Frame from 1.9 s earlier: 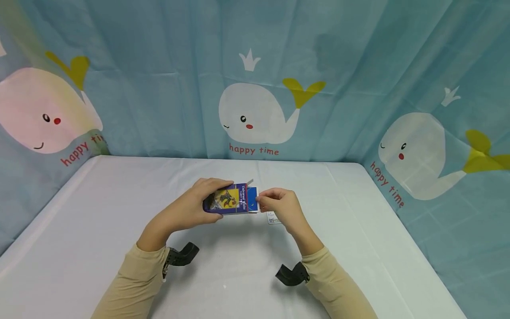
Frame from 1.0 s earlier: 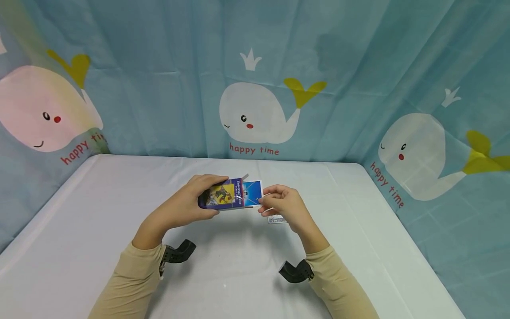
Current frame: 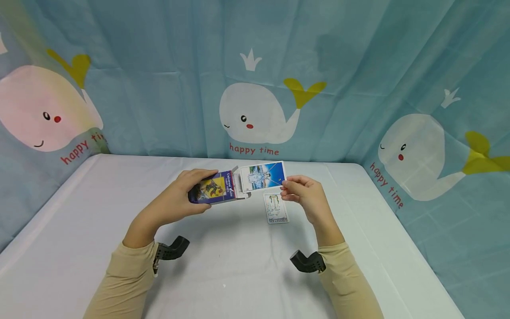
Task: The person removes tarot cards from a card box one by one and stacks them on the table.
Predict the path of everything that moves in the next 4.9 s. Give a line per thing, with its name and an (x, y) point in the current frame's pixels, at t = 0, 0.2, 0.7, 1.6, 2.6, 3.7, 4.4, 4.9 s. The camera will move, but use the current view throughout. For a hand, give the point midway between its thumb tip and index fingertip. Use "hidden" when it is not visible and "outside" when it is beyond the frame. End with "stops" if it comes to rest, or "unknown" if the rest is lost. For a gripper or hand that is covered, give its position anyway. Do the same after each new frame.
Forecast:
blue tarot card: (262, 176) (265, 175) (274, 174) (277, 187) (279, 193) (279, 202) (276, 205) (276, 206)
right hand: (279, 183) (282, 181) (291, 176) (292, 179) (289, 181) (280, 189) (276, 192) (275, 194)

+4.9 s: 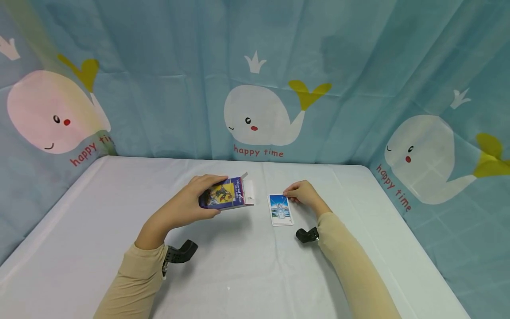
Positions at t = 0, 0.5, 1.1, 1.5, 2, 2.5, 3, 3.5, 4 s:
purple tarot card box: (222, 194) (223, 194) (223, 195) (222, 194) (223, 195) (224, 195) (226, 196) (229, 199) (231, 200)
left hand: (217, 195) (218, 196) (218, 196) (217, 196) (218, 196) (219, 196) (222, 198) (226, 200) (227, 201)
right hand: (280, 196) (279, 196) (284, 191) (279, 194) (265, 194) (256, 197) (252, 198) (248, 201) (250, 202)

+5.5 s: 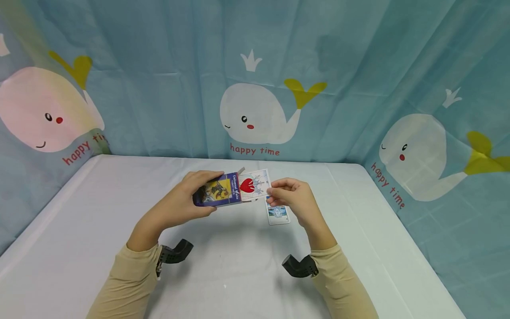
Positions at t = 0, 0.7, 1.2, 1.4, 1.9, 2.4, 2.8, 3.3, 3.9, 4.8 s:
white tarot card with red heart: (249, 185) (265, 176) (276, 169) (279, 171) (279, 183) (277, 196) (275, 200) (278, 201) stops
right hand: (263, 190) (283, 177) (296, 170) (297, 170) (294, 175) (285, 183) (281, 186) (282, 187) (282, 188) (277, 188)

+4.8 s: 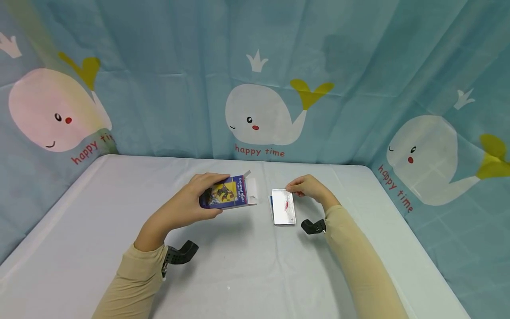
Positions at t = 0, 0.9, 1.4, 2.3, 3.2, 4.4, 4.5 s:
white tarot card with red heart: (284, 206) (283, 207) (281, 209) (279, 218) stops
right hand: (282, 190) (280, 194) (281, 196) (283, 190) (276, 191) (261, 196) (259, 198)

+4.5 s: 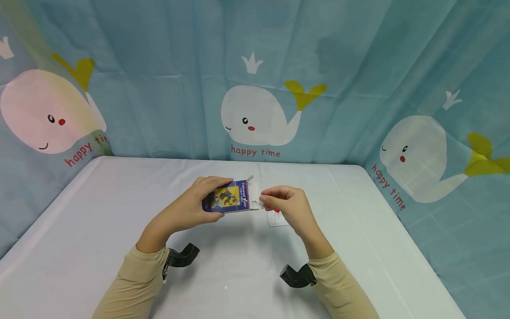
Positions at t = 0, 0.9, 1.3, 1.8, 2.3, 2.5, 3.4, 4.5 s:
tarot card with colorful figures: hidden hidden hidden hidden (257, 201) (257, 199) (261, 191) (273, 185)
right hand: (256, 198) (251, 202) (251, 203) (252, 204) (255, 202) (258, 201) (278, 189) (290, 183)

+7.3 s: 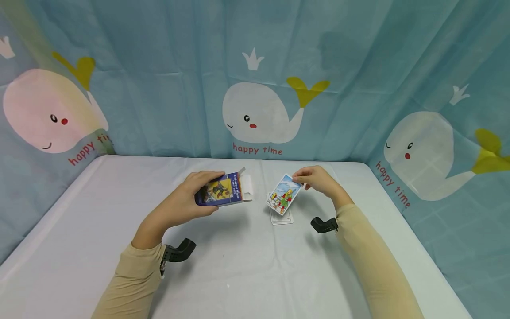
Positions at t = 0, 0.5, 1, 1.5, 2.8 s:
tarot card with colorful figures: (284, 195) (283, 197) (282, 203) (282, 204) (279, 208)
right hand: (289, 178) (284, 180) (280, 186) (276, 187) (273, 192)

